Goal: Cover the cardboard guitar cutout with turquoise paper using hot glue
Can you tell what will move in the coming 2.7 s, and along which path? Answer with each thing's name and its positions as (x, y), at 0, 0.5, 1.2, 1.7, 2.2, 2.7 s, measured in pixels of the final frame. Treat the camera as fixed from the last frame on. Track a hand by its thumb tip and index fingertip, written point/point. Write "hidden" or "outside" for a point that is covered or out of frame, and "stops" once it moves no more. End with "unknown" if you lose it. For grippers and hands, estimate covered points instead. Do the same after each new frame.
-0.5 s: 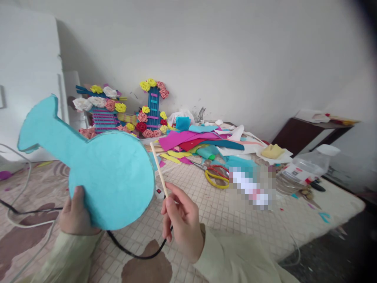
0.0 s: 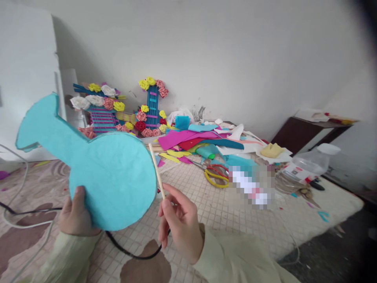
right hand: (165, 199)/(158, 186) (166, 199)/(158, 186) (171, 195)/(162, 183) (170, 197)/(161, 184) (171, 204)/(159, 189) (169, 208)/(160, 185)

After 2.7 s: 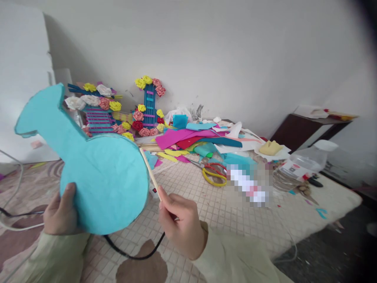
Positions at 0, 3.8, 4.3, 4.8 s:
turquoise paper-covered guitar cutout: (90, 169) (118, 182) (92, 213) (106, 217)
thin wooden stick: (157, 189) hidden (171, 186) (171, 186)
left hand: (77, 184)/(73, 183) (107, 190)/(106, 183) (79, 194)/(81, 184) (85, 201)/(89, 194)
right hand: (163, 208)/(154, 185) (170, 189)/(174, 163) (155, 244)/(142, 208) (163, 211)/(152, 195)

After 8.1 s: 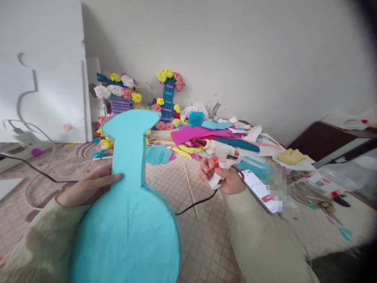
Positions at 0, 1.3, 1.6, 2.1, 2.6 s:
turquoise paper-covered guitar cutout: (127, 206) (130, 216) (130, 215) (129, 214) (126, 212)
white hot glue gun: (219, 151) (182, 196) stops
left hand: (125, 177)/(131, 160) (129, 198)/(134, 171) (131, 197)/(135, 171) (125, 197)/(132, 172) (124, 197)/(129, 169)
right hand: (216, 170)/(210, 170) (188, 203)/(195, 204) (187, 203)/(193, 204) (188, 203)/(197, 204) (190, 204)/(196, 205)

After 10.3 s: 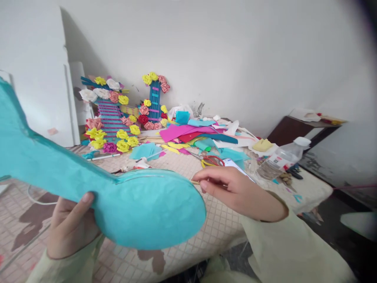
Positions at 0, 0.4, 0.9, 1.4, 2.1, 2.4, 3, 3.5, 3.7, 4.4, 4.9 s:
turquoise paper-covered guitar cutout: (109, 198) (113, 197) (118, 198) (118, 200) (116, 200) (116, 201) (113, 201) (113, 201) (113, 201) stops
thin wooden stick: (180, 178) (175, 169) (175, 169) (176, 172) (181, 173) (181, 174) (189, 177) (184, 181) (185, 183) (192, 174) (189, 179)
left hand: (95, 189)/(89, 179) (104, 191)/(102, 185) (111, 194)/(105, 186) (113, 196)/(106, 192) (110, 194)/(105, 190) (107, 194)/(104, 190) (102, 195)/(97, 189) (102, 195)/(97, 193) (103, 195)/(101, 195) (103, 199)/(96, 192) (106, 197)/(100, 190)
right hand: (203, 185)/(190, 184) (199, 180)/(189, 177) (197, 181)/(187, 174) (195, 185)/(184, 178) (199, 183)/(194, 180) (198, 186)/(194, 183) (208, 182)/(203, 183) (209, 188)/(203, 193) (213, 189)/(207, 196) (215, 180)/(209, 184) (214, 180)/(210, 186)

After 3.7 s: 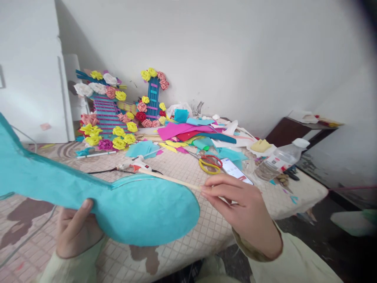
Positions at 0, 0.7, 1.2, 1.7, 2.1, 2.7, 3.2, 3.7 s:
thin wooden stick: (181, 183) (188, 174) (185, 180) (185, 183) (188, 185) (183, 174) (186, 178) (189, 183)
left hand: (94, 195)/(92, 194) (94, 199)/(88, 192) (97, 196)/(91, 189) (98, 196)/(94, 194) (96, 199)/(93, 197) (97, 195)/(90, 184) (105, 191)/(100, 180) (106, 191)/(100, 187)
right hand: (209, 190)/(202, 197) (212, 180)/(206, 185) (211, 180)/(207, 187) (220, 184)/(209, 195) (227, 193)/(211, 200) (216, 175)/(208, 180) (218, 178)/(208, 184) (226, 184)/(211, 192)

